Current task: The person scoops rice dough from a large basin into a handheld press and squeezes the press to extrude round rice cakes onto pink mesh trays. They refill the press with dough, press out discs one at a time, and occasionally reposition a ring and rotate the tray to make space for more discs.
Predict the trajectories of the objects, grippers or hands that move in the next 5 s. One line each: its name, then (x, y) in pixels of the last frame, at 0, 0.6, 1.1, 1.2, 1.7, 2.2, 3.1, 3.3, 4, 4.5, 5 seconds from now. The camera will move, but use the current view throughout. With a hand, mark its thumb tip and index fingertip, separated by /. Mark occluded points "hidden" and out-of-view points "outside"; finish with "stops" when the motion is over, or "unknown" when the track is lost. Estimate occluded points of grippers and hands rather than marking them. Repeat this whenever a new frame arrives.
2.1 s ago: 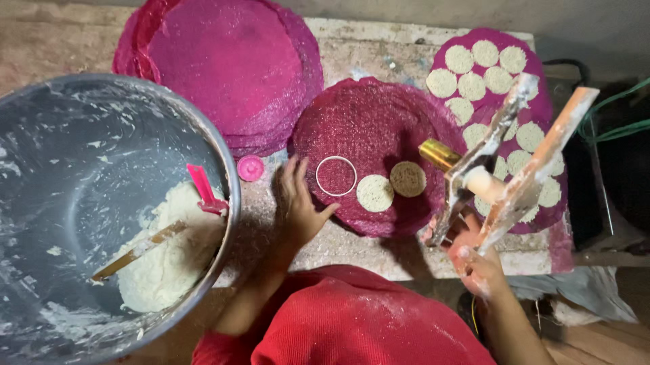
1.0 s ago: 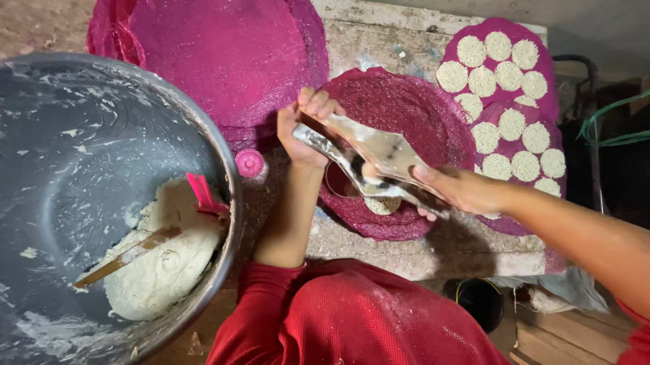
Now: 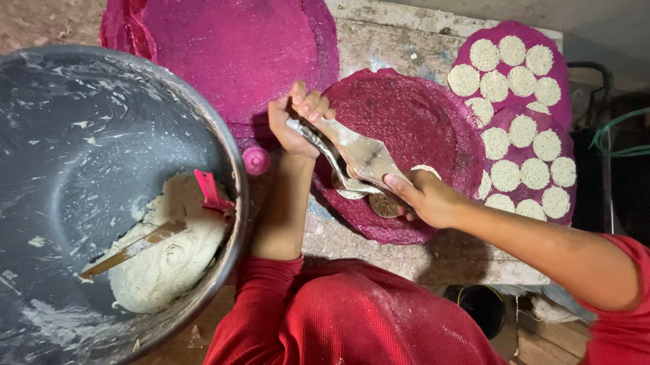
wooden dough press with brass barrel: (361, 162) (368, 148) (435, 143) (451, 146) (461, 145) (363, 122) (354, 122) (369, 109) (334, 318) (158, 324) (22, 258)
thin white ring: (350, 180) (350, 180) (354, 178) (354, 179) (348, 138) stops
flat wooden dough spatula: (133, 249) (133, 249) (133, 249) (133, 249) (133, 249) (133, 249) (133, 249) (133, 249) (133, 249) (133, 249) (162, 229)
left hand: (287, 99)/(295, 107) (293, 91)/(304, 99) (349, 205)/(348, 146) (347, 203)/(351, 147) (354, 155)/(336, 103) (271, 61)/(299, 82) (269, 68)/(292, 85) (289, 61)/(309, 76) (317, 296)/(313, 288) (143, 333)/(169, 311) (82, 256)/(46, 254)
right hand: (390, 176)/(391, 196) (398, 166)/(412, 188) (480, 190)/(437, 194) (496, 195)/(446, 193) (499, 185)/(449, 185) (397, 124)/(411, 157) (386, 124)/(398, 153) (401, 113)/(415, 127) (395, 331)/(379, 264) (334, 271)/(316, 241) (205, 218)/(180, 195)

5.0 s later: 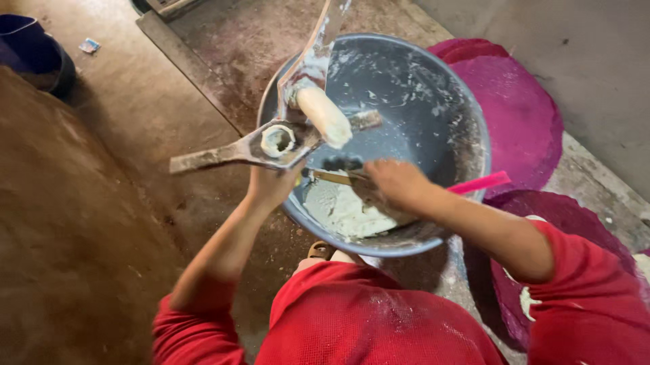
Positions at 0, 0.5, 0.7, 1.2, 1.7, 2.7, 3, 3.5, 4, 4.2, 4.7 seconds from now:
wooden dough press with brass barrel: (289, 127) (299, 139) (299, 137) (316, 134) (357, 176) (351, 164) (335, 151) (290, 120) (297, 114) (303, 111) (379, 170)
flat wooden dough spatula: (337, 177) (362, 179) (372, 180) (406, 182) (376, 185) (369, 177) (390, 147) (372, 137) (356, 143) (344, 146) hidden
left hand: (309, 152)/(301, 135) (324, 158)/(307, 135) (326, 155)/(308, 133) (328, 151)/(314, 120) (372, 201)/(370, 169) (357, 194)/(365, 143) (347, 152)/(330, 106) (316, 132)/(293, 92) (320, 133)/(296, 107) (311, 125)/(304, 101) (374, 212)/(379, 211)
right hand: (368, 195)/(367, 168) (355, 177)/(357, 175) (365, 190)/(366, 188) (444, 194)/(425, 190) (396, 200)/(390, 191) (391, 196)/(387, 182) (479, 174)/(455, 151) (427, 167)/(415, 156) (377, 177)/(366, 160) (362, 164)/(357, 155) (435, 187)/(465, 121)

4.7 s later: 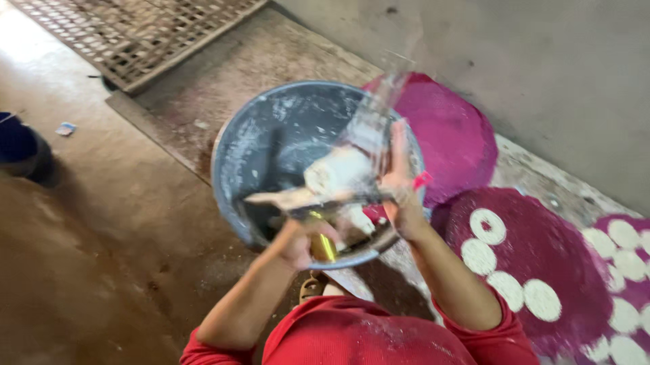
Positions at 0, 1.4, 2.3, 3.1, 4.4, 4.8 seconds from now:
wooden dough press with brass barrel: (333, 191) (511, 268) (508, 220) (580, 271) outside outside
thin white ring: (487, 226) (487, 226) (487, 226) (494, 220) (500, 237) (500, 237)
dark pink round mesh tray: (528, 266) (528, 266) (528, 266) (528, 266) (500, 260) (490, 264)
left hand: (338, 230)/(344, 228) (470, 174)/(519, 186) (479, 145)/(501, 152) (464, 242)/(461, 198) (405, 252)/(391, 226) (476, 220)/(484, 196)
right hand: (379, 194)/(396, 135) (552, 303)/(507, 326) (534, 255)/(515, 277) (592, 322)/(548, 281) outside outside/(556, 362)

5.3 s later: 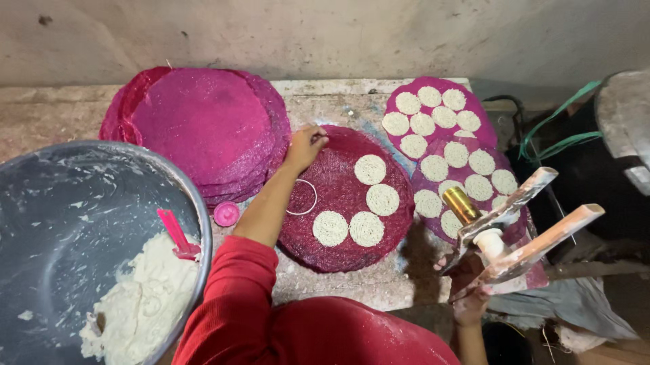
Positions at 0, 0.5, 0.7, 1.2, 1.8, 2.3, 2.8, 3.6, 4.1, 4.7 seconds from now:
wooden dough press with brass barrel: (487, 241) (470, 215) (457, 205) (355, 226) (318, 211) (324, 198) (328, 196) (376, 173) (467, 204) (416, 201)
thin white ring: (299, 197) (299, 197) (301, 213) (309, 221) (316, 227) (316, 227) (316, 227) (314, 226) (334, 198) (352, 202)
left hand: (332, 135)/(329, 131) (281, 196)/(275, 174) (312, 241)/(311, 234) (263, 182)/(308, 167) (238, 185)/(251, 186) (250, 165)/(262, 171) (258, 170)/(266, 172) (324, 244)/(301, 199) (338, 222)/(325, 170) (358, 175)/(356, 154)
right hand: (489, 290)/(469, 247) (485, 266)/(439, 236) (476, 257)/(422, 226) (393, 235)/(388, 258) (351, 215)/(373, 235) (351, 206)/(367, 216) (356, 203)/(380, 219) (414, 214)/(391, 224) (495, 249)/(457, 232) (448, 223)/(430, 249)

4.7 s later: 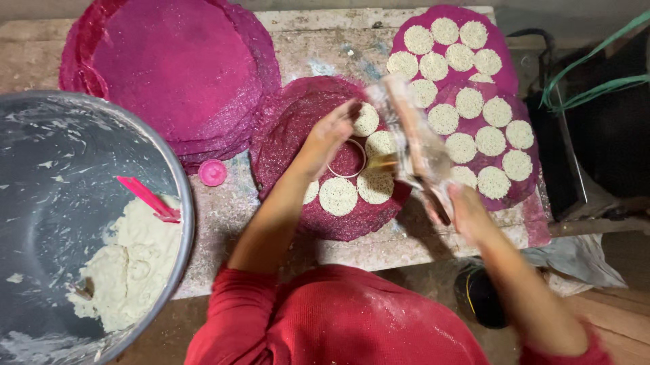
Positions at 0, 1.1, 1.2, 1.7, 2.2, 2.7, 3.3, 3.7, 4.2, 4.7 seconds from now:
wooden dough press with brass barrel: (418, 157) (344, 133) (342, 139) (333, 124) (245, 354) (90, 300) (11, 300) (38, 268) (22, 223) outside
flat wooden dough spatula: hidden hidden hidden hidden hidden hidden (154, 235) (85, 168) (97, 180) (138, 200)
left hand: (355, 129)/(355, 104) (276, 86)/(282, 103) (278, 96)/(284, 112) (332, 172)/(322, 118) (236, 357)/(246, 319) (76, 360)/(118, 311) (46, 320)/(43, 301) (73, 307)/(86, 283) (89, 218)/(89, 209) outside
right hand: (451, 181)/(429, 206) (373, 135)/(381, 145) (374, 139)/(384, 158) (396, 159)/(414, 131) (264, 363)/(274, 321) (108, 161)/(60, 192) (177, 223)/(179, 211) (135, 165)/(116, 146) (131, 192)/(113, 175) (165, 192)/(156, 189)

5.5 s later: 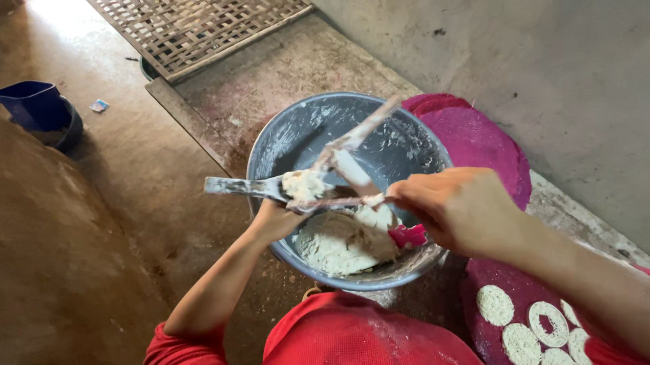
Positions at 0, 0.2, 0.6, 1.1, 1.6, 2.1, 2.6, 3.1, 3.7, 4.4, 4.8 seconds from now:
wooden dough press with brass barrel: (313, 177) (320, 192) (319, 193) (299, 168) (309, 156) (326, 182) (322, 187) (301, 168) (356, 202) (453, 343) (544, 360)
flat wooden dough spatula: (345, 202) (356, 200) (349, 195) (323, 159) (346, 185) (352, 192) (346, 195) (339, 176) hidden hidden hidden
left hand: (322, 207)/(321, 181) (334, 217)/(334, 190) (333, 215)/(336, 188) (308, 177)/(300, 160) (315, 169)/(289, 134) (331, 195)/(320, 160) (328, 202)/(328, 173) (310, 182)/(301, 157) (346, 240)/(358, 221) (448, 362)/(460, 353) (565, 325)/(640, 299)
right hand: (403, 210)/(396, 198) (401, 195)/(389, 189) (389, 199)/(372, 188) (361, 195)/(350, 178) (361, 209)/(355, 191) (369, 206)/(374, 202) (381, 205)/(378, 199) (362, 196)/(357, 181) (411, 207)/(419, 153) outside/(500, 357) outside

